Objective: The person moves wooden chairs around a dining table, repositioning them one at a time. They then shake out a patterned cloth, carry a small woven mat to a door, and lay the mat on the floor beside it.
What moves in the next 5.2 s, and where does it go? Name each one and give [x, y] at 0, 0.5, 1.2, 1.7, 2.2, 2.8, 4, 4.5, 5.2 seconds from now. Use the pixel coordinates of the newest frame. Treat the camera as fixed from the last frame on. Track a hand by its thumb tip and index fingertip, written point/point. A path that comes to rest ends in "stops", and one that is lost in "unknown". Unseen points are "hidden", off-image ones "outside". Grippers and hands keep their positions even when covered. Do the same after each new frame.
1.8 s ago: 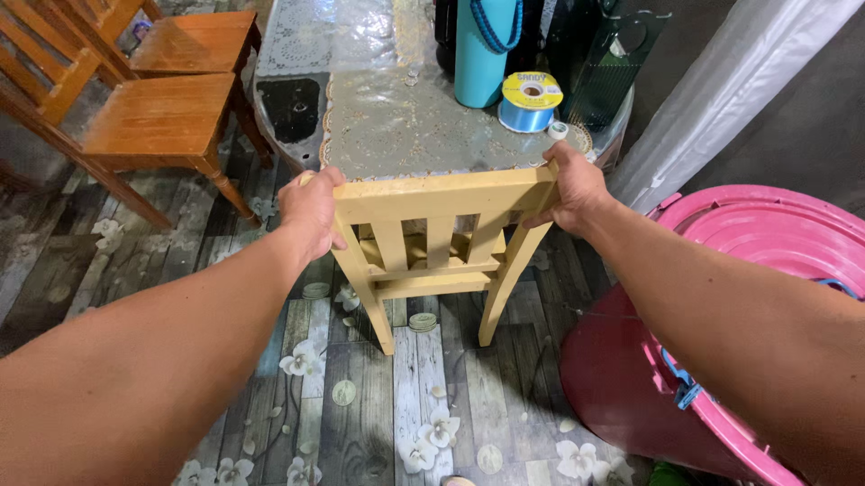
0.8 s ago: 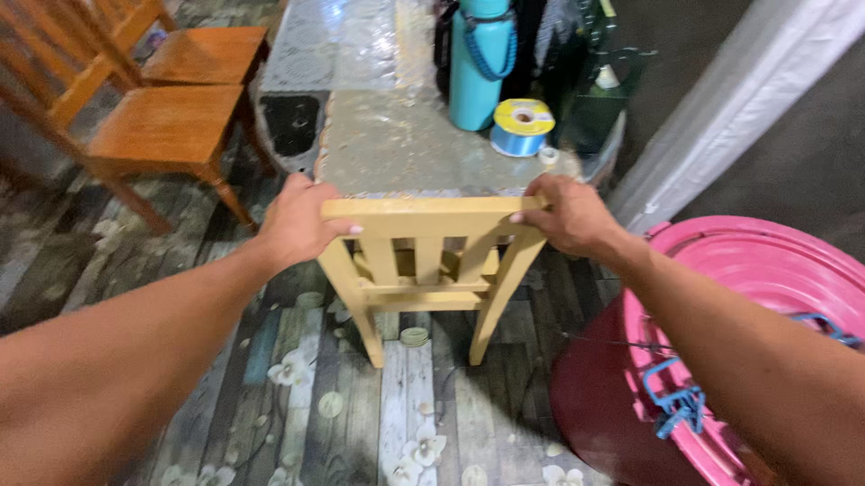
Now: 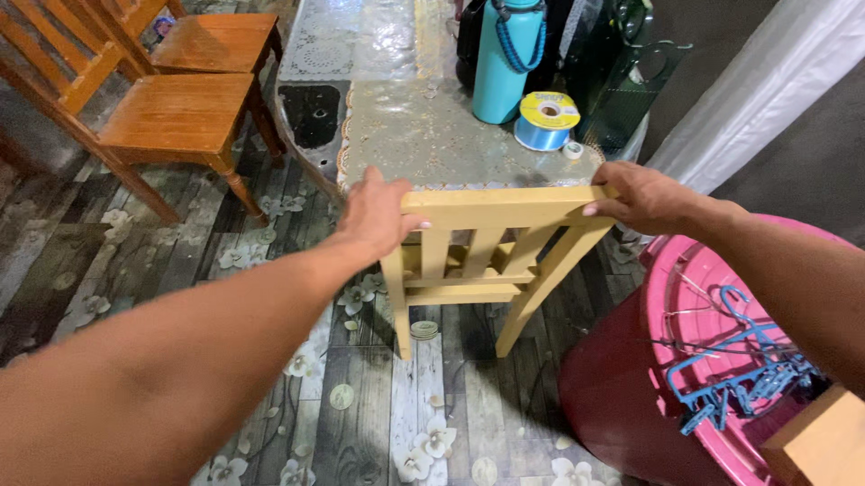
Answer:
pale yellow wooden chair: [476, 259] [449, 246] [456, 267] outside stops
brown arched-back wooden chair: [146, 115] [146, 115] [146, 115] [146, 115] [146, 115] [146, 115] outside outside outside
left hand: [424, 228]/[407, 193] [397, 230]/[394, 194] [304, 276]/[306, 225] [36, 243]/[32, 193] outside outside outside outside outside
right hand: [583, 214]/[593, 190] [525, 210]/[550, 186] [445, 248]/[461, 184] [469, 243]/[498, 230] [295, 156]/[349, 87] outside outside outside outside

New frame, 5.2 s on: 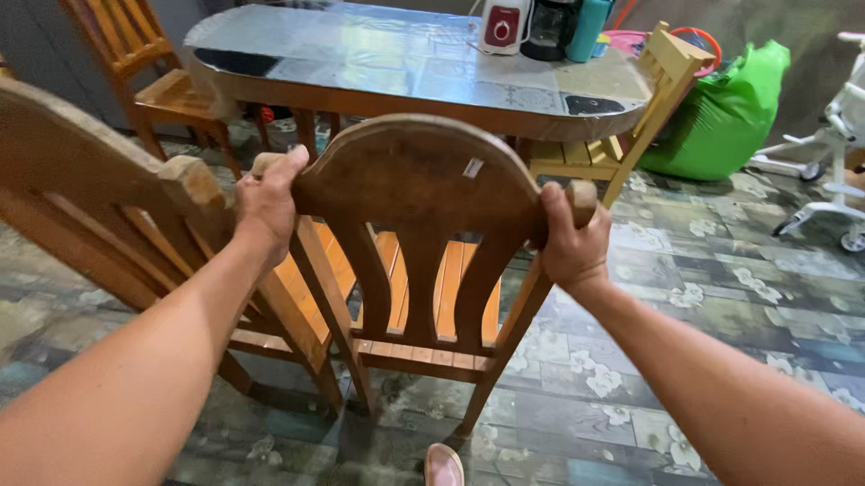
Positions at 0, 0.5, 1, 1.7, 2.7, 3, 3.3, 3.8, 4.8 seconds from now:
brown arched-back wooden chair: [423, 290] [476, 278] [446, 279] [453, 255] [457, 238] [480, 231] [470, 227] [432, 218] [460, 210]
left hand: [299, 153]/[297, 169] [383, 124]/[379, 141] [346, 103]/[343, 117] [355, 111]/[354, 122] [357, 109]/[359, 123] [398, 118]/[394, 134] [388, 107]/[386, 126] [343, 82]/[344, 97] [382, 82]/[381, 101]
right hand: [552, 189]/[550, 214] [647, 159]/[625, 178] [589, 154]/[588, 179] [585, 148]/[582, 167] [570, 138]/[570, 154] [607, 116]/[603, 141] [600, 119]/[599, 141] [539, 115]/[535, 142] [574, 100]/[565, 130]

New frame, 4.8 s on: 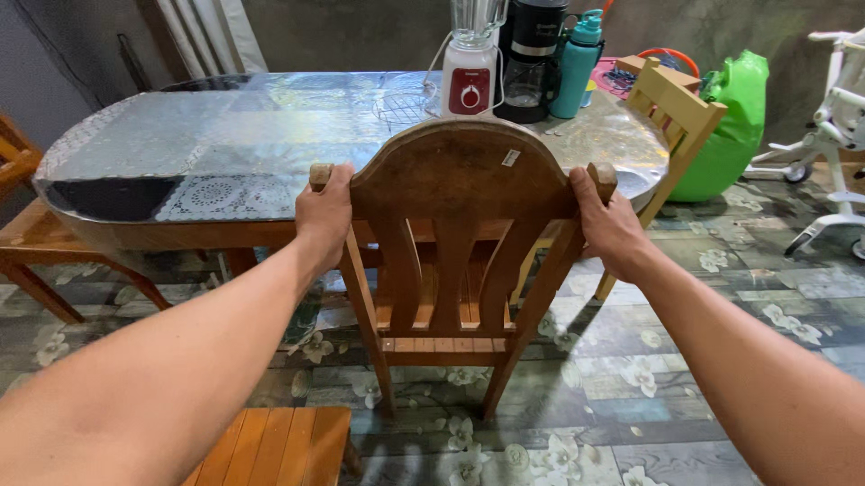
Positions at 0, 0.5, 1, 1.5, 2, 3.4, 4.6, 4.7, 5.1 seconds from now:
brown arched-back wooden chair: [450, 283] [450, 283] [435, 280] [444, 263] [431, 258] [438, 247] [456, 253] [461, 256] [458, 239]
left hand: [348, 163]/[348, 178] [356, 163]/[353, 184] [331, 163]/[334, 179] [346, 156]/[348, 169] [328, 143]/[328, 157] [344, 132]/[345, 147] [386, 183]/[349, 154] [385, 169]/[348, 126] [336, 143]/[315, 156]
right hand: [579, 172]/[565, 196] [581, 175]/[567, 198] [550, 193]/[548, 204] [560, 152]/[552, 168] [542, 148]/[546, 164] [558, 132]/[545, 147] [521, 177]/[531, 139] [534, 175]/[546, 133] [588, 150]/[573, 167]

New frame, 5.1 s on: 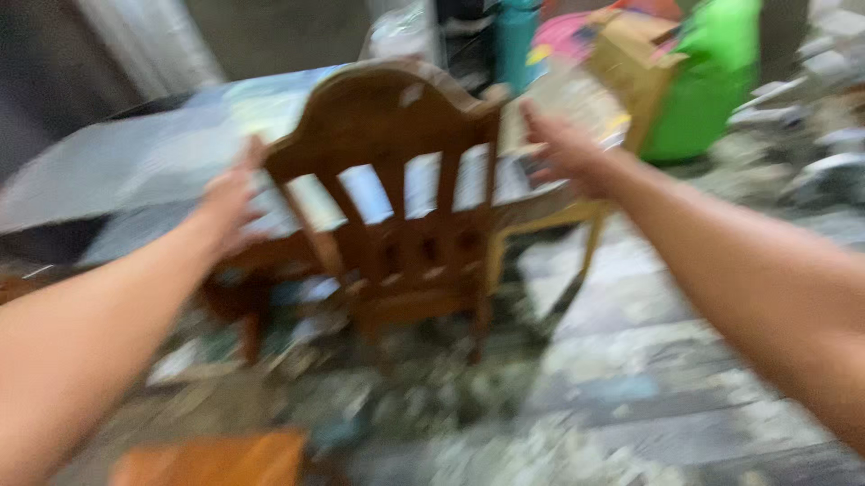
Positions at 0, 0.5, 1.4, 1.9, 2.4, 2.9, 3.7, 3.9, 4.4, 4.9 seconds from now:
brown arched-back wooden chair: [210, 462] [210, 462] [210, 462] [210, 462] [210, 462] [210, 462] outside outside outside outside
left hand: [249, 140]/[248, 155] [274, 152]/[298, 171] [299, 115]/[318, 142] [271, 150]/[242, 145] [4, 290]/[83, 217] unknown
right hand: [518, 114]/[518, 134] [523, 95]/[500, 115] [541, 72]/[530, 90] [527, 108]/[554, 89] [389, 228]/[431, 137] unknown

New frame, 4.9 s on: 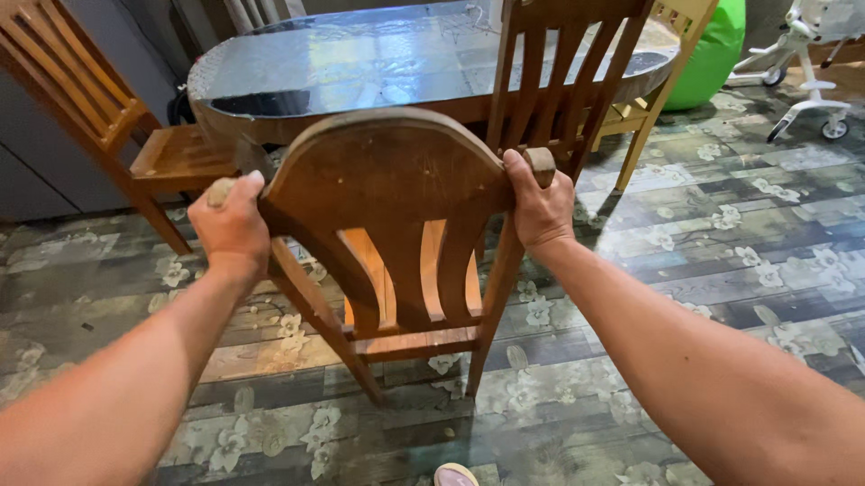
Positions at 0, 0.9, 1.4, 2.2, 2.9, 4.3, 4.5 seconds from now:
brown arched-back wooden chair: [403, 277] [440, 246] [417, 223] [432, 196] [413, 165] [423, 160] [414, 153]
left hand: [251, 177]/[250, 202] [318, 141]/[316, 159] [313, 73]/[305, 97] [317, 76]/[313, 97] [307, 23]/[303, 38] [332, 48]/[327, 66] [317, 46]/[314, 62]
right hand: [508, 155]/[508, 166] [548, 93]/[538, 114] [540, 123]/[533, 143] [517, 48]/[523, 59] [487, 9]/[491, 21] [498, 33]/[501, 46] [484, 31]/[488, 43]

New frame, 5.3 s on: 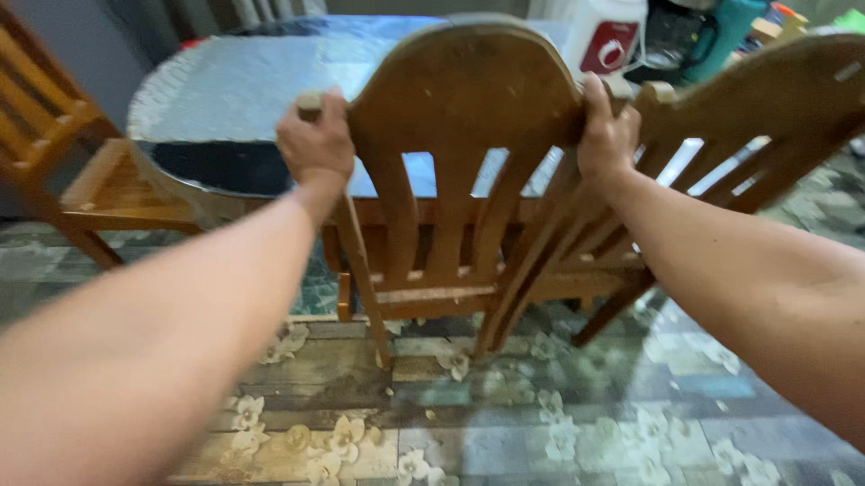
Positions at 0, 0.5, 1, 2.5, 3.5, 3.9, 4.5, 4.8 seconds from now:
brown arched-back wooden chair: [669, 196] [669, 196] [669, 196] [669, 196] [622, 200] [594, 207] [651, 204] [651, 204]
brown arched-back wooden chair: [449, 223] [431, 220] [442, 214] [443, 214] [443, 214] [443, 214] [488, 221] [467, 220]
left hand: [334, 85]/[330, 101] [304, 70]/[301, 87] [321, 77]/[320, 96] [436, 169]/[373, 174] [614, 138]/[586, 148] [601, 167]/[567, 180] [435, 173]/[401, 157] [387, 159]/[379, 156]
right hand: [592, 81]/[605, 100] [571, 86]/[568, 115] [582, 65]/[567, 81] [601, 148]/[602, 177] [752, 177]/[753, 178] [733, 186]/[742, 211] [628, 203]/[622, 220] [600, 192]/[613, 208]

